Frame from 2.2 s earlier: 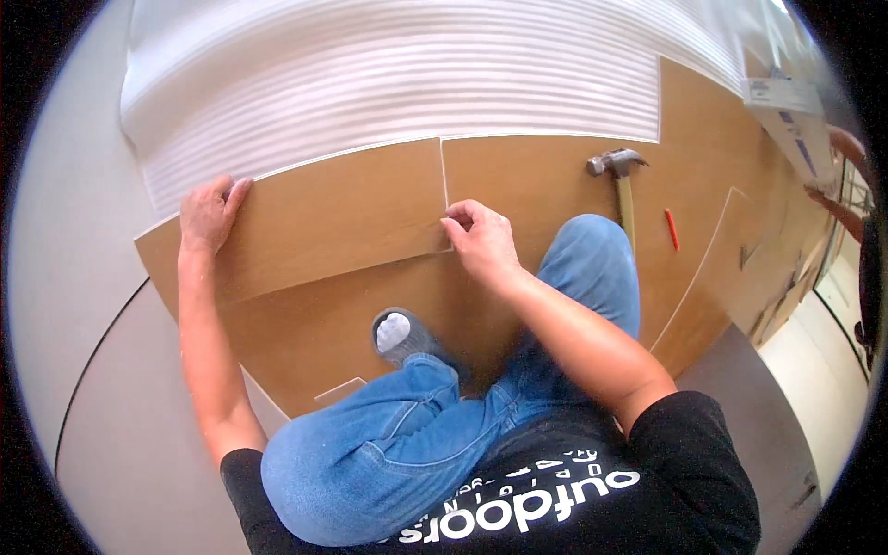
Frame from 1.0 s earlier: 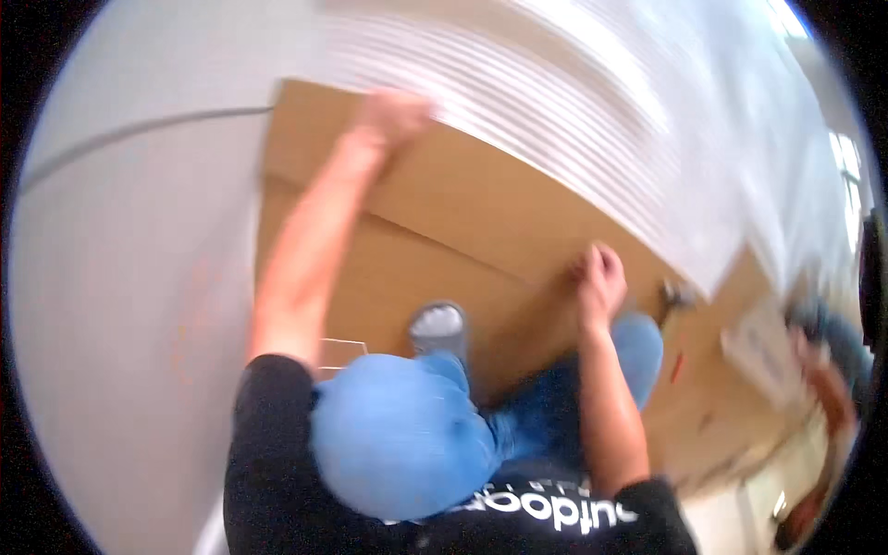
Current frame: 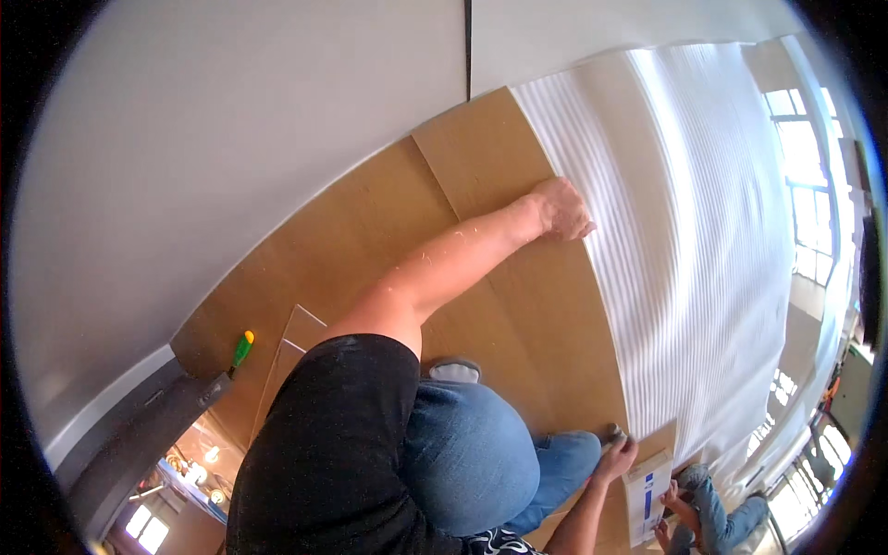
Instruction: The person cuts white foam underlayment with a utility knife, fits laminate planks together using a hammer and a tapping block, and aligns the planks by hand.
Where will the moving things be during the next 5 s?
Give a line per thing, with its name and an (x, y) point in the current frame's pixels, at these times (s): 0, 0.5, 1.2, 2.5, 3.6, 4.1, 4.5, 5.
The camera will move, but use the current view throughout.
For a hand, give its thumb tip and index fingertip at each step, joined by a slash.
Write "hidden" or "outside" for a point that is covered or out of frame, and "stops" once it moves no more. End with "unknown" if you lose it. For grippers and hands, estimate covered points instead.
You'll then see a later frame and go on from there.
short wood-look laminate plank: (544, 277) (561, 264) (545, 250) (540, 251) (529, 258) (550, 246) (544, 274) (547, 269)
claw hammer with yellow-green handle: (609, 437) (609, 437) (609, 437) (609, 437) (609, 437) (609, 437) (609, 448) (609, 459)
left hand: (592, 226)/(561, 226) (604, 229)/(588, 230) (428, 172)/(423, 157) (453, 187)/(447, 156) (547, 224)/(573, 198) (537, 186)/(585, 190) (515, 184)/(568, 184) (535, 186)/(582, 185)
right hand: (621, 436)/(627, 434) (593, 252)/(607, 243) (582, 252)/(601, 247) (583, 252)/(600, 246) (566, 262)/(596, 244) (565, 247)/(595, 239) (637, 390)/(654, 391) (586, 471)/(585, 474)

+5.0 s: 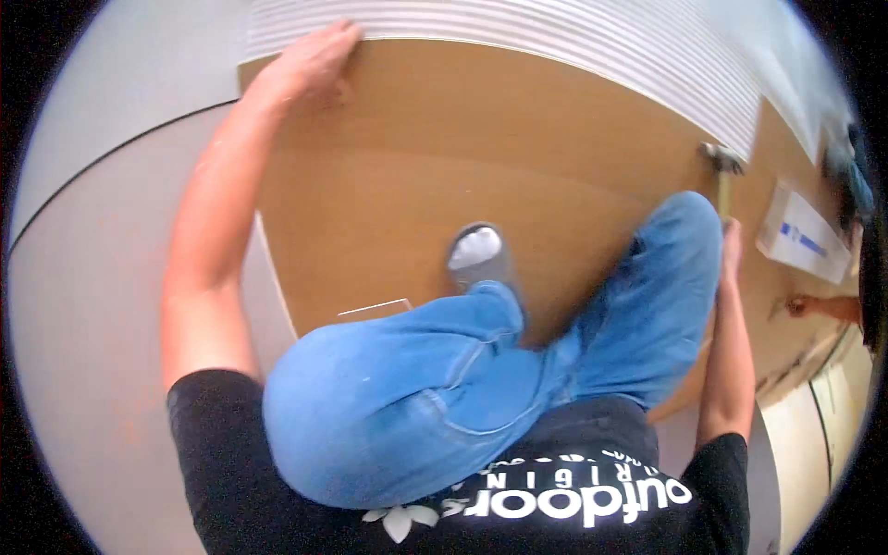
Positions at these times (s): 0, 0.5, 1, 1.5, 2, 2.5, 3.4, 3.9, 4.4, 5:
short wood-look laminate plank: (430, 100) (410, 104) (435, 117) (434, 112) (433, 111) (435, 110) (399, 106) (395, 107) (386, 104) (385, 94)
claw hammer with yellow-green handle: (723, 187) (643, 31) (595, 38) (561, 47) (564, 50) (549, 37) (460, 4) outside outside (257, 18)
left hand: (328, 82)/(350, 32) (316, 87)/(336, 38) (295, 112)/(312, 61) (292, 106)/(311, 59) (299, 105)/(313, 59) (298, 107)/(316, 59) (341, 41)/(338, 34) (359, 57)/(356, 50) (388, 68)/(353, 52) (368, 40)/(357, 56)
right hand: (715, 219)/(719, 222) (680, 68)/(686, 46) (635, 64)/(635, 42) (640, 62)/(649, 51) (635, 63)/(645, 51) (620, 56)/(631, 45) (545, 7)/outside outside outside outside

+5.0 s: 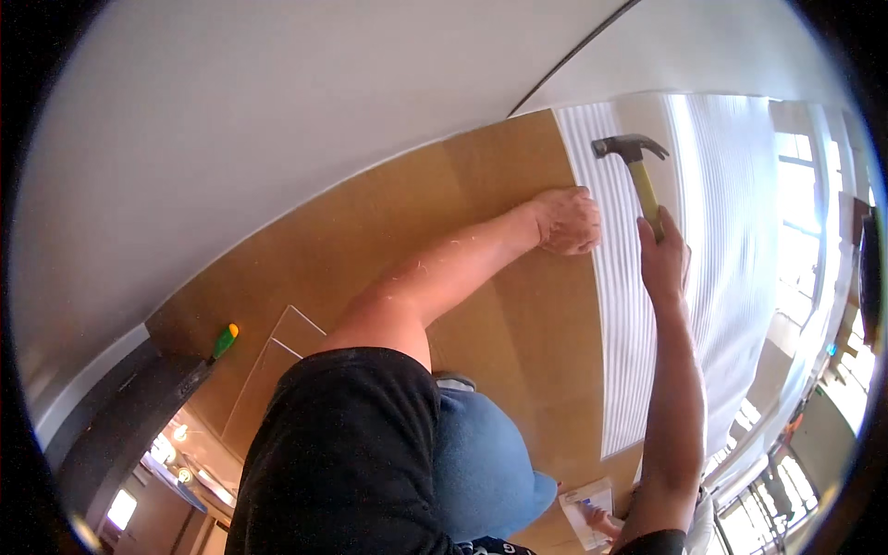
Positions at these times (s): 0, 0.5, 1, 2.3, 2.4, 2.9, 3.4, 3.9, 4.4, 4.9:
short wood-look laminate plank: (544, 271) (543, 279) (543, 275) (534, 271) (534, 269) (539, 290) (527, 267) (522, 275) (547, 289) (547, 289)
claw hammer with yellow-green handle: (642, 185) (615, 171) (631, 171) (629, 307) (624, 312) (496, 425) (506, 420) stops
left hand: (589, 242)/(574, 236) (591, 245)/(579, 239) (588, 243)/(574, 237) (574, 217)/(579, 217) (572, 220)/(581, 221) (579, 226)/(589, 218) (574, 204)/(575, 192) (539, 246)/(567, 217) (461, 262)/(492, 236) (408, 263)/(438, 233)
right hand: (642, 219)/(659, 209) (621, 209)/(631, 202) (631, 204)/(639, 202) (625, 338)/(639, 325) (620, 344)/(632, 331) (507, 441)/(515, 425) (585, 291)/(591, 285) (557, 309)/(581, 288) (567, 388)/(603, 381) (468, 504)/(463, 509)

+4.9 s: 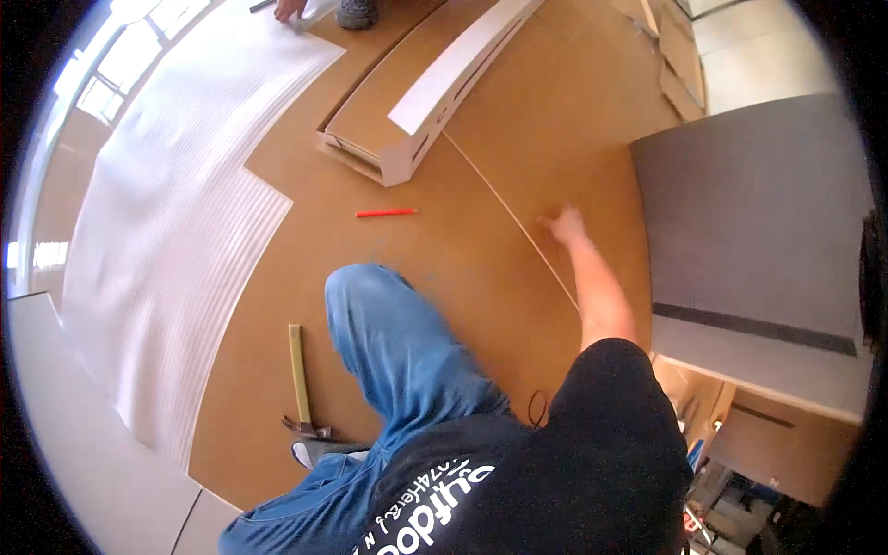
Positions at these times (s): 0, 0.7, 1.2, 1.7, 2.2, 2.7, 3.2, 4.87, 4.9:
wood-look laminate plank: (569, 180) (556, 224) (713, 116) (49, 188) (164, 337) (190, 310) (204, 288) (195, 362) (196, 362)
left hand: (276, 492)/(254, 487) (217, 522)/(204, 516) (167, 432)/(139, 398) unknown
right hand: (539, 217)/(560, 208) (563, 205)/(566, 205) (770, 184)/(772, 160) unknown

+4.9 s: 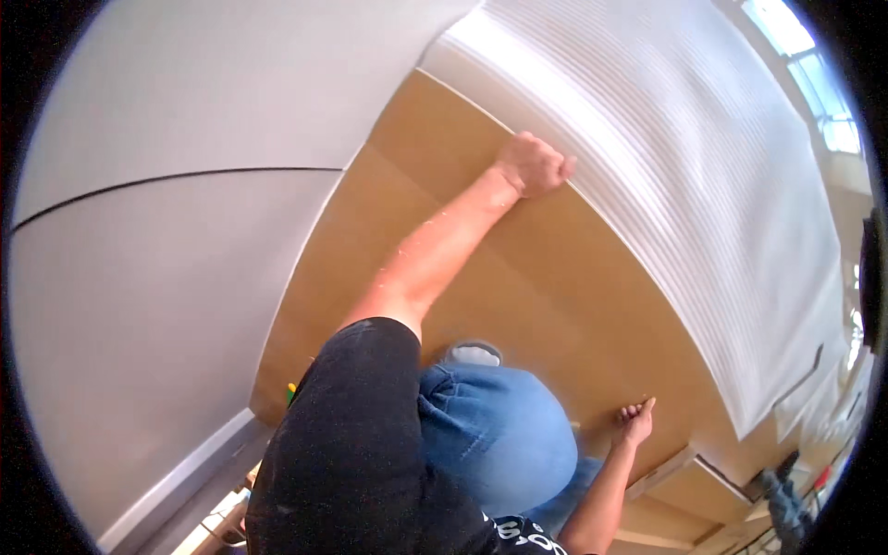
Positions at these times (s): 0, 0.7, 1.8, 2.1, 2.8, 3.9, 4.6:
claw hammer with yellow-green handle: (576, 426) hidden (746, 379) (743, 363) (741, 377) (581, 402) (578, 406)
wood-look laminate plank: (572, 266) (572, 265) (633, 336) (638, 331) (644, 332) (600, 293) (560, 243)
left hand: (571, 157)/(545, 169) (579, 163)/(553, 173) (600, 276)/(646, 249) (604, 276)/(648, 252) (603, 273)/(649, 253) (600, 275)/(635, 249) (512, 127)/(502, 108)
right hand: (656, 396)/(642, 407) (534, 418)/(546, 404) (747, 401)/(753, 388) (758, 397)/(761, 390) (761, 400)/(766, 390) (602, 417)/(592, 398) (627, 256)/(631, 232)

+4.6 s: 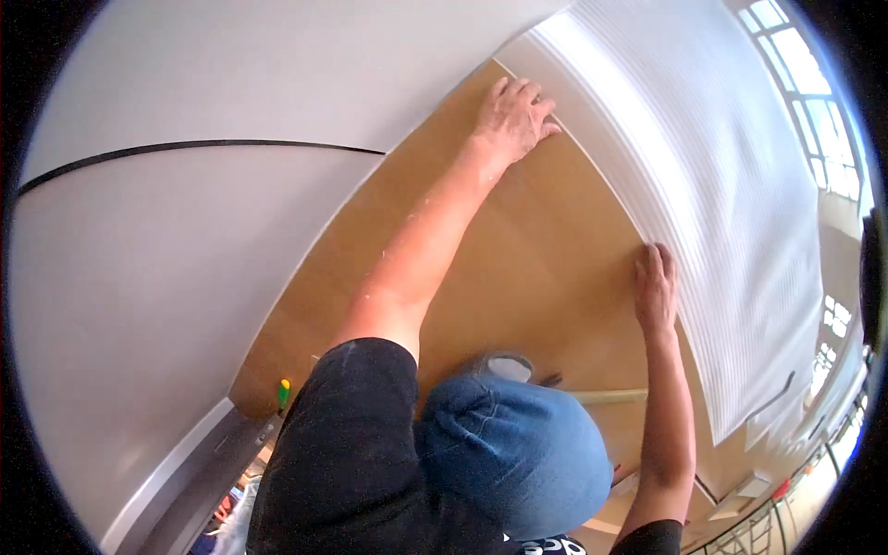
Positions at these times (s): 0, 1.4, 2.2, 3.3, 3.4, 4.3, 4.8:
wood-look laminate plank: (572, 243) (649, 325) (649, 325) (649, 325) (649, 325) (649, 325) hidden
long wood-look laminate plank: (686, 481) (686, 481) (683, 506) (666, 537) (662, 533) outside (725, 491)
left hand: (556, 127)/(547, 105) (543, 189)/(554, 154) (469, 254)/(494, 216) (693, 487)/(714, 448) (670, 488)/(677, 457) (741, 539)/(757, 535) (767, 375)/(785, 348)
right hand: (643, 267)/(650, 246) (704, 317)/(732, 335) (645, 473)/(634, 489) (613, 497)/(612, 484) (609, 497)/(613, 477) outside (701, 497)/(697, 493)

